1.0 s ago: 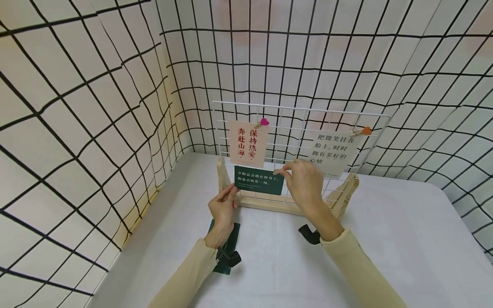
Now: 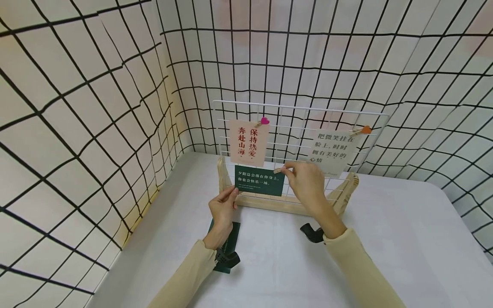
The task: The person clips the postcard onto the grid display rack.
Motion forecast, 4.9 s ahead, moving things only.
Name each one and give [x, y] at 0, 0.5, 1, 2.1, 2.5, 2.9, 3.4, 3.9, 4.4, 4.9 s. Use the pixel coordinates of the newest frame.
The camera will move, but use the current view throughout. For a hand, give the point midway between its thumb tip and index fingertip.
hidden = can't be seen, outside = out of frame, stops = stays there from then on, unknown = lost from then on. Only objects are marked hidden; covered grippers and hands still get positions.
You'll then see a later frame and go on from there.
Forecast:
left hand: [240, 187] [241, 185] [242, 187] [241, 184] [242, 185] [239, 190] [235, 197] [221, 212] [217, 221] [219, 223]
right hand: [285, 168] [284, 171] [283, 171] [283, 170] [284, 169] [285, 166] [305, 181] [330, 221] [356, 255] [356, 265]

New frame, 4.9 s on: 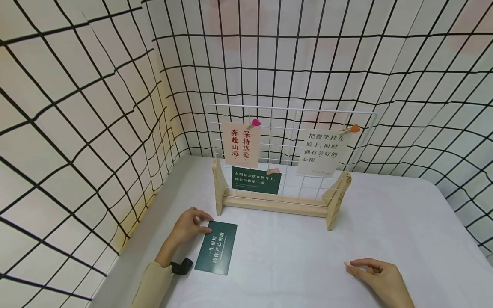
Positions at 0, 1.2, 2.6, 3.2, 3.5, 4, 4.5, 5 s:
dark green postcard with large text: [216, 247] [230, 245] [260, 252] [261, 250] stops
small wooden clip: [349, 266] [328, 251] [315, 236] stops
left hand: [215, 225] [230, 220] [248, 247] [249, 255] stops
right hand: [352, 263] [330, 249] [322, 238] stops

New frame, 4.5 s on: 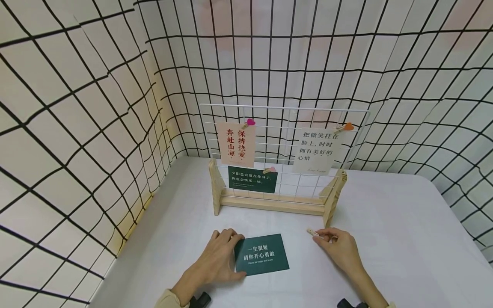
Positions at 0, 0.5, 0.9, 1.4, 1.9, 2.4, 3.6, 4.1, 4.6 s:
dark green postcard with large text: [261, 254] [260, 252] [264, 242] [272, 224] [288, 206] [300, 195] [306, 188] stops
small wooden clip: [313, 233] [313, 232] [313, 229] [314, 234] [314, 235] [314, 237] [327, 183] [326, 176] [327, 175]
left hand: [249, 255] [249, 253] [252, 242] [260, 221] [275, 204] [287, 194] [294, 187] stops
right hand: [318, 234] [318, 234] [319, 231] [320, 231] [321, 232] [322, 235] [336, 185] [335, 176] [334, 175]

